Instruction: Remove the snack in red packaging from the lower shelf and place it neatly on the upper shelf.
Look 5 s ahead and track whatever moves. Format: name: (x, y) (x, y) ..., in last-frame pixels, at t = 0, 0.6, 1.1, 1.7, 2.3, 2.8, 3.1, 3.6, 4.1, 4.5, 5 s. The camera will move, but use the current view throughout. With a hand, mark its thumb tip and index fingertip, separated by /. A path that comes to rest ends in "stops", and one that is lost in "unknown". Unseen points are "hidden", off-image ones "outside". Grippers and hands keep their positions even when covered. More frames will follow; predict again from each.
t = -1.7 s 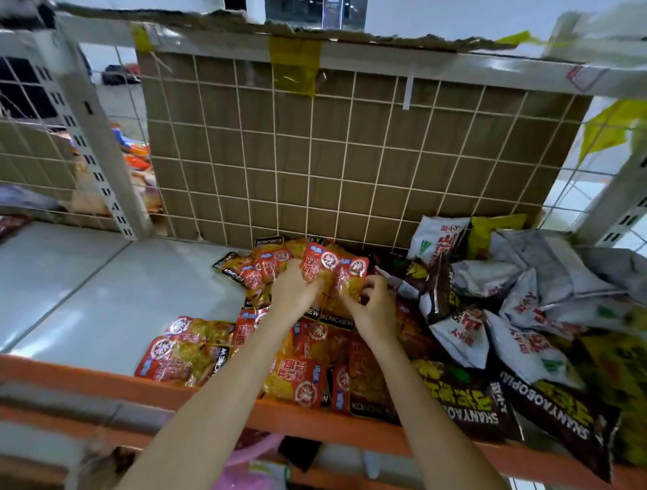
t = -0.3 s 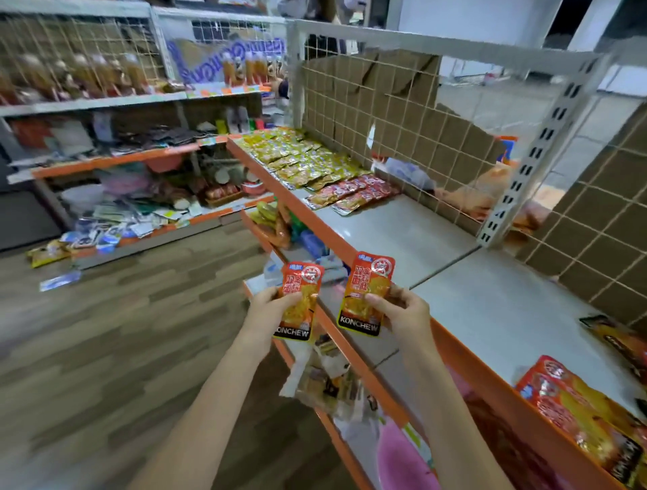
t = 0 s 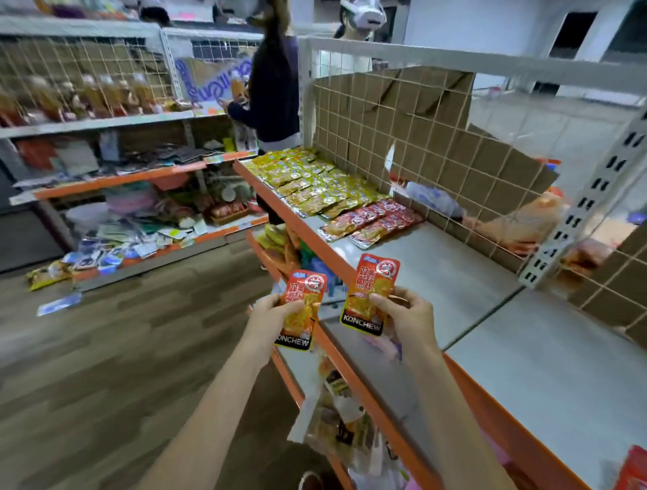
red KONCHEW snack packet: (301, 309) (323, 242) (337, 241) (343, 243) (357, 245) (413, 240) (435, 242) (432, 239) (432, 237) (422, 225) (421, 232)
red KONCHEW snack packet: (370, 294) (361, 226) (348, 229) stops
left hand: (303, 304)/(303, 303) (326, 226)/(317, 224) (336, 216)/(338, 211) (337, 218)/(342, 211) (349, 220)/(355, 213) (406, 219)/(406, 217) (429, 221)/(425, 220) (416, 242)/(411, 248) (424, 238)/(435, 226) (417, 233)/(428, 226) (360, 322)/(384, 326)
right hand: (368, 298)/(378, 291) (361, 236)/(377, 235) (359, 236)/(371, 242) (358, 235)/(372, 236) (369, 233)/(373, 237) (396, 251)/(396, 252) (395, 263)/(393, 262) (383, 262)/(387, 265) (377, 266)/(382, 266) (383, 268)/(395, 266) (369, 406)/(399, 417)

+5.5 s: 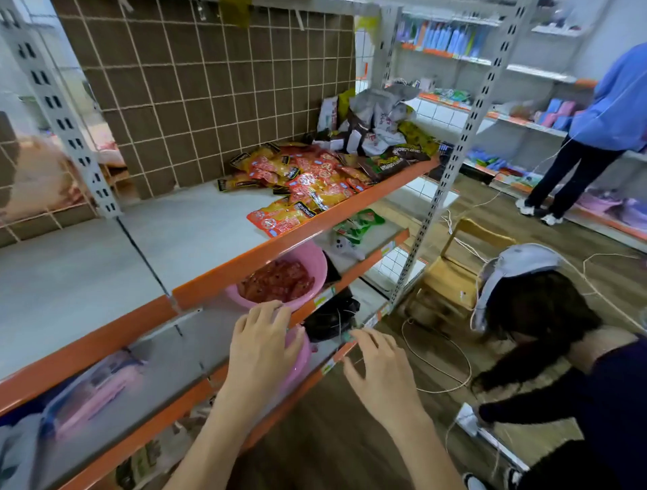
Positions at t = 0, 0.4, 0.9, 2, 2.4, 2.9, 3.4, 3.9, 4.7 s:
red KONCHEW snack packet: hidden hidden hidden (279, 165) (275, 157) (269, 153) (279, 188) (273, 250) (97, 457)
red KONCHEW snack packet: hidden hidden hidden (306, 152) (301, 148) (307, 140) (312, 172) (285, 211) (153, 356)
left hand: (299, 335)/(288, 323) (314, 260)/(304, 252) (303, 164)/(292, 158) (281, 161)/(261, 156) (278, 150)/(270, 151) (269, 147)/(268, 150) (277, 181)/(277, 181) (267, 244)/(263, 245) (73, 454)/(71, 455)
right hand: (343, 354)/(348, 324) (351, 287)/(352, 270) (342, 180)/(342, 176) (311, 157)/(310, 147) (301, 149)/(301, 141) (303, 128)/(299, 130) (308, 152)/(300, 157) (279, 208)/(275, 207) (140, 348)/(126, 350)

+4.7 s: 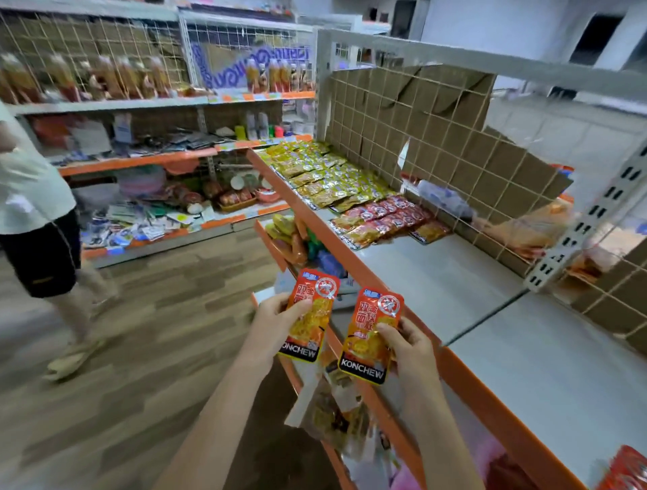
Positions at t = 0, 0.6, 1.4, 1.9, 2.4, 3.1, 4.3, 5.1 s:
red KONCHEW snack packet: (309, 314) (390, 238) (425, 237) (423, 236) (425, 235) (423, 236) stops
red KONCHEW snack packet: (372, 334) (445, 245) (445, 255) (439, 254) (430, 255) (446, 243) stops
left hand: (311, 301)/(313, 302) (394, 224)/(392, 224) (422, 237)/(435, 233) (428, 236)/(443, 228) (427, 233)/(441, 229) (424, 234)/(443, 227) (404, 250)/(416, 253) outside
right hand: (376, 323)/(375, 315) (453, 245)/(456, 239) (451, 255)/(460, 250) (446, 254)/(454, 246) (435, 258)/(446, 247) (454, 243)/(464, 240) (402, 295)/(428, 297) outside

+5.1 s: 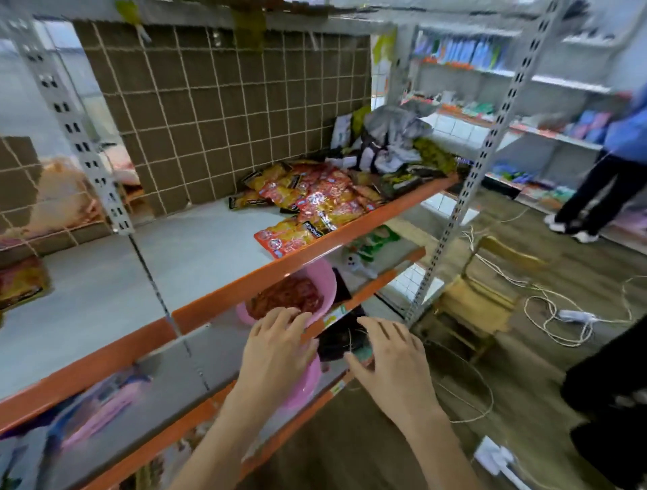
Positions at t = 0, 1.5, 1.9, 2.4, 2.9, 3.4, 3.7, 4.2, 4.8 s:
red KONCHEW snack packet: hidden (314, 177) (313, 182) (305, 185) (306, 177) (294, 177) (286, 215) (288, 317) (205, 485)
red KONCHEW snack packet: hidden (341, 181) (341, 181) (326, 178) (330, 169) (332, 165) (321, 189) (301, 258) (244, 385)
left hand: (314, 344)/(306, 336) (343, 184)/(327, 189) (326, 165)/(300, 174) (309, 167)/(284, 176) (309, 164)/(296, 165) (292, 161)/(288, 163) (283, 201)/(278, 201) (280, 303)/(273, 305) (179, 472)/(169, 476)
right hand: (342, 350)/(356, 322) (342, 180)/(341, 171) (339, 181)/(338, 169) (319, 174)/(323, 162) (321, 159)/(325, 160) (325, 152)/(324, 153) (310, 177)/(314, 179) (280, 243)/(285, 244) (212, 365)/(212, 371)

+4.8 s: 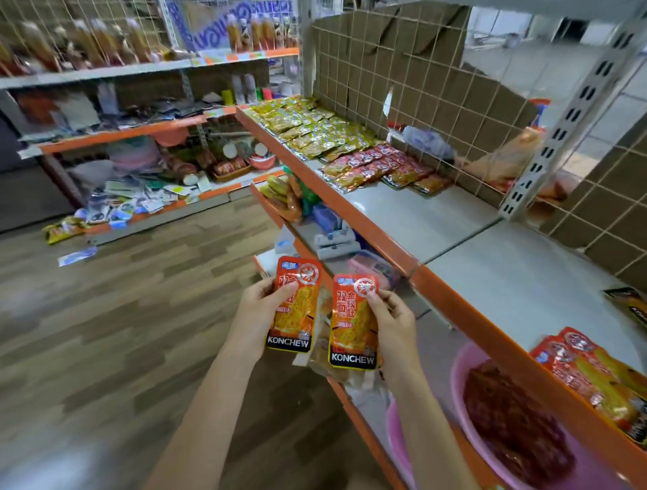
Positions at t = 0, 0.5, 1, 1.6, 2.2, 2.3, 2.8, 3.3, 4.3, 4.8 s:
red KONCHEW snack packet: (294, 304) (347, 214) (394, 183) (402, 180) (400, 177) (399, 177) (400, 182) (398, 176) hidden hidden
red KONCHEW snack packet: (355, 321) (411, 219) (429, 192) (425, 200) (424, 195) (423, 195) (425, 197) (420, 186) stops
left hand: (298, 281)/(299, 278) (354, 198)/(354, 199) (397, 167)/(396, 164) (399, 186)/(404, 188) (393, 185)/(402, 185) (393, 186)/(402, 183) (387, 201)/(394, 190) (394, 185)/(402, 178) (436, 378)/(452, 379) outside
right hand: (367, 289)/(363, 292) (428, 202)/(426, 202) (440, 181)/(441, 180) (438, 187)/(442, 188) (417, 186)/(433, 181) (415, 187)/(430, 184) (417, 186)/(432, 184) (412, 179)/(429, 175) (436, 460)/(466, 470) outside

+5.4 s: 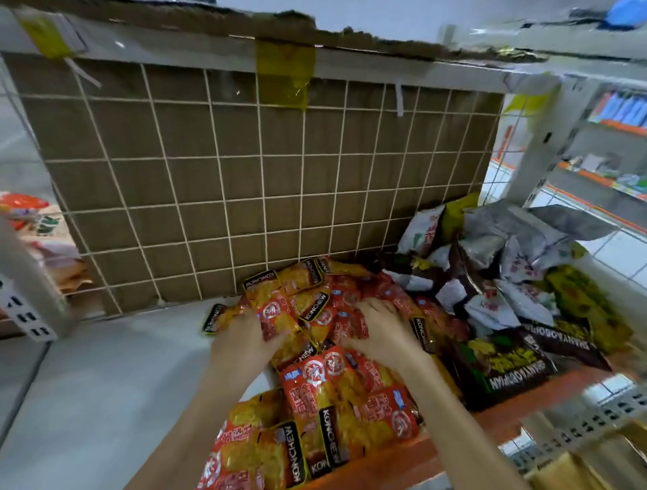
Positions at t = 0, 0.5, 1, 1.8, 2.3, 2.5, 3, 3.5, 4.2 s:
red KONCHEW snack packet: (281, 328) (293, 320) (296, 316) (286, 311) (234, 420) outside outside hidden outside
red KONCHEW snack packet: (349, 325) (344, 312) (345, 306) (360, 285) (313, 382) (258, 463) outside outside outside
left hand: (291, 325)/(259, 326) (309, 324)/(272, 294) (305, 312)/(286, 299) (285, 300)/(289, 301) (233, 407)/(238, 405) outside outside unknown
right hand: (340, 335)/(355, 296) (334, 324)/(350, 286) (344, 303)/(350, 275) (360, 276)/(365, 266) (310, 364)/(304, 333) (254, 448)/(249, 437) outside outside outside

